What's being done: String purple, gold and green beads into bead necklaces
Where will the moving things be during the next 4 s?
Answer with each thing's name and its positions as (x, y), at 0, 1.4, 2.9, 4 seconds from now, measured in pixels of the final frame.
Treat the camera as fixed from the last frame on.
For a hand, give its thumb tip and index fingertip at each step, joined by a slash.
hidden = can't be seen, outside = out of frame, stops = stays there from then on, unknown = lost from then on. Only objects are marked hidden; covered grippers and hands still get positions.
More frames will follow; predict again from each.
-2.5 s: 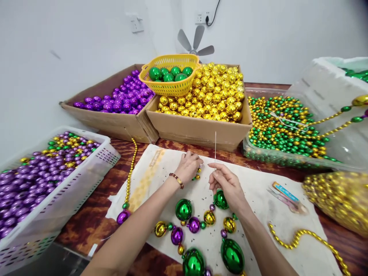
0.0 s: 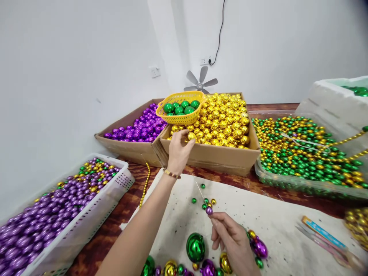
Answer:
long beading needle: (201, 192) (195, 204) (206, 206) (189, 207)
small purple bead: (209, 211) (203, 218) (208, 210) (195, 214)
large gold bead: (191, 137) (182, 185) (203, 201) (188, 207)
small green bead: (194, 201) (194, 201) (191, 196) (165, 188)
left hand: (194, 140)/(191, 132) (179, 186)/(182, 176) (194, 198)/(196, 197) (164, 186)/(168, 182)
right hand: (215, 219)/(209, 220) (208, 223)/(205, 229) (211, 214)/(212, 220) (200, 218)/(199, 223)

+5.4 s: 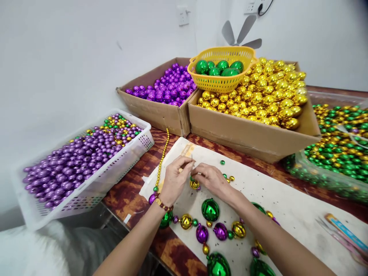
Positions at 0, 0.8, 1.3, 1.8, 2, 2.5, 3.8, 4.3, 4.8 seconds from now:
long beading needle: (192, 163) (227, 141) (258, 168) (262, 182) stops
large gold bead: (195, 183) (196, 189) (193, 187) (193, 187) (189, 188) (196, 191) (192, 186) (184, 191) (181, 193)
small green bead: hidden hidden (192, 180) (192, 178) (186, 178) (201, 184) (188, 181) (179, 185) (175, 188)
pink thread snips: (342, 240) (342, 240) (342, 240) (342, 240) (342, 240) (342, 240) hidden hidden (271, 193)
left hand: (193, 163)/(196, 164) (205, 180)/(207, 181) (197, 174)/(197, 177) (194, 171)/(195, 173) (186, 164)/(186, 164) (169, 127)/(167, 128) (185, 173)/(185, 173) (177, 176)/(178, 179) (173, 179)/(174, 182)
right hand: (196, 176)/(192, 176) (217, 156)/(216, 159) (270, 182)/(271, 185) (204, 176)/(203, 177) (217, 170)/(218, 175) (210, 173)/(209, 179) (288, 187)/(286, 190) unknown

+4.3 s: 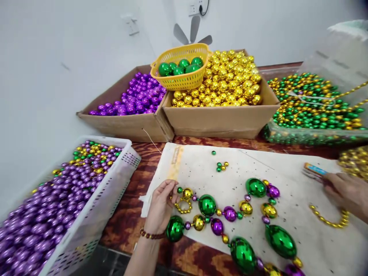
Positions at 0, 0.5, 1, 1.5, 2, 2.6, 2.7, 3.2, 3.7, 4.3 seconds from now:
purple, gold and green bead necklace: (229, 221) (226, 222) (221, 221) (221, 221) (222, 223) (216, 225) stops
small purple bead: (194, 198) (193, 200) (190, 204) (190, 202) (191, 201) (186, 201) (188, 199) (187, 199) (188, 201) (189, 203)
large gold bead: (187, 194) (185, 197) (183, 201) (183, 199) (184, 196) (182, 195) (185, 191) (181, 193) (183, 195) (185, 197)
small green bead: (180, 190) (178, 194) (175, 197) (175, 196) (178, 189) (180, 187) (181, 184) (174, 188) (172, 187) (180, 189)
pink thread snips: hidden (263, 163) (177, 165) (208, 153) (248, 168) (309, 190) stops
left hand: (176, 183)/(178, 185) (172, 187)/(175, 189) (169, 188)/(173, 191) (170, 186)/(174, 189) (175, 182)/(178, 185) (169, 183)/(173, 182) (171, 182)/(175, 181) (172, 180)/(175, 183) (171, 186)/(172, 182) (171, 182)/(176, 179)

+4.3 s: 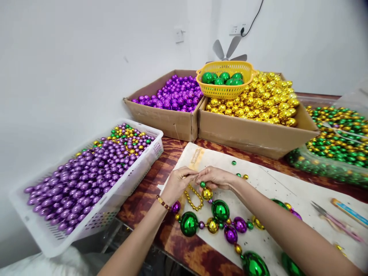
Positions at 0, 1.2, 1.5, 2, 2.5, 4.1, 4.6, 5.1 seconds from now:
purple, gold and green bead necklace: (236, 228) (236, 227) (235, 224) (238, 226) (244, 231) hidden hidden hidden
large gold bead: (207, 193) (208, 196) (203, 186) (205, 189) (214, 191) hidden hidden hidden
small green bead: (203, 185) (205, 185) (201, 177) (206, 179) (214, 182) hidden hidden hidden
left hand: (196, 176)/(200, 175) (202, 176)/(206, 175) (192, 165)/(195, 166) (199, 175)/(201, 175) (207, 166)/(206, 173) unknown
right hand: (197, 180)/(195, 185) (200, 181)/(198, 184) (207, 176)/(209, 182) (224, 180)/(218, 183) (229, 190)/(229, 198) unknown

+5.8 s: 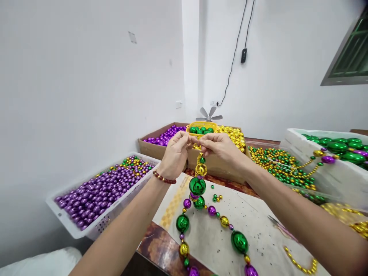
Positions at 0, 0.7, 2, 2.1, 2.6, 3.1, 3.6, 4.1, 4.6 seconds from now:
purple, gold and green bead necklace: (207, 211) (209, 196) (213, 193) (213, 193) (214, 200) (217, 196) (229, 198) (231, 216) (229, 229)
large gold bead: (201, 169) (204, 170) (208, 176) (207, 176) (208, 167) (208, 158) (224, 165) (220, 194) (220, 204)
small green bead: (202, 160) (203, 164) (208, 169) (208, 169) (210, 164) (213, 149) (222, 158) (214, 184) (212, 198)
left hand: (191, 135)/(191, 141) (201, 147)/(202, 154) (204, 162)/(211, 171) (202, 162)/(213, 171) (216, 166)/(213, 163) (210, 142)/(214, 147) (222, 154)/(219, 154) (213, 179)/(211, 181) (212, 191)/(209, 194)
right hand: (197, 141)/(201, 148) (200, 146)/(202, 151) (201, 154)/(203, 160) (202, 154)/(204, 159) (208, 154)/(208, 158) (210, 135)/(212, 139) (215, 144)/(216, 150) (210, 168)/(209, 172) (217, 224)/(211, 224)

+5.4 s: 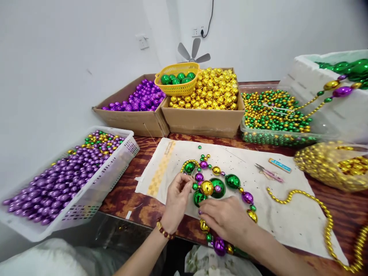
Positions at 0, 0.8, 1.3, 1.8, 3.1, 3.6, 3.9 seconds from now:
purple, gold and green bead necklace: (217, 195) (215, 189) (218, 185) (220, 186) (220, 184) (223, 185) (226, 182)
large gold bead: (207, 188) (211, 199) (213, 201) (218, 197) (219, 188) (224, 182) (229, 187)
small green bead: (195, 186) hidden hidden (208, 194) (209, 185) (215, 186) (221, 188)
left hand: (194, 181)/(193, 184) (195, 187)/(195, 189) (203, 181)/(202, 181) (205, 183)/(202, 183) (202, 178)/(201, 178) (208, 177)/(206, 179) (217, 179)/(214, 179)
right hand: (205, 205)/(205, 209) (203, 178)/(204, 185) (205, 177)/(203, 180) (213, 188)/(212, 192) (241, 187)/(242, 191) (238, 195)/(239, 205) (242, 181)/(243, 188)

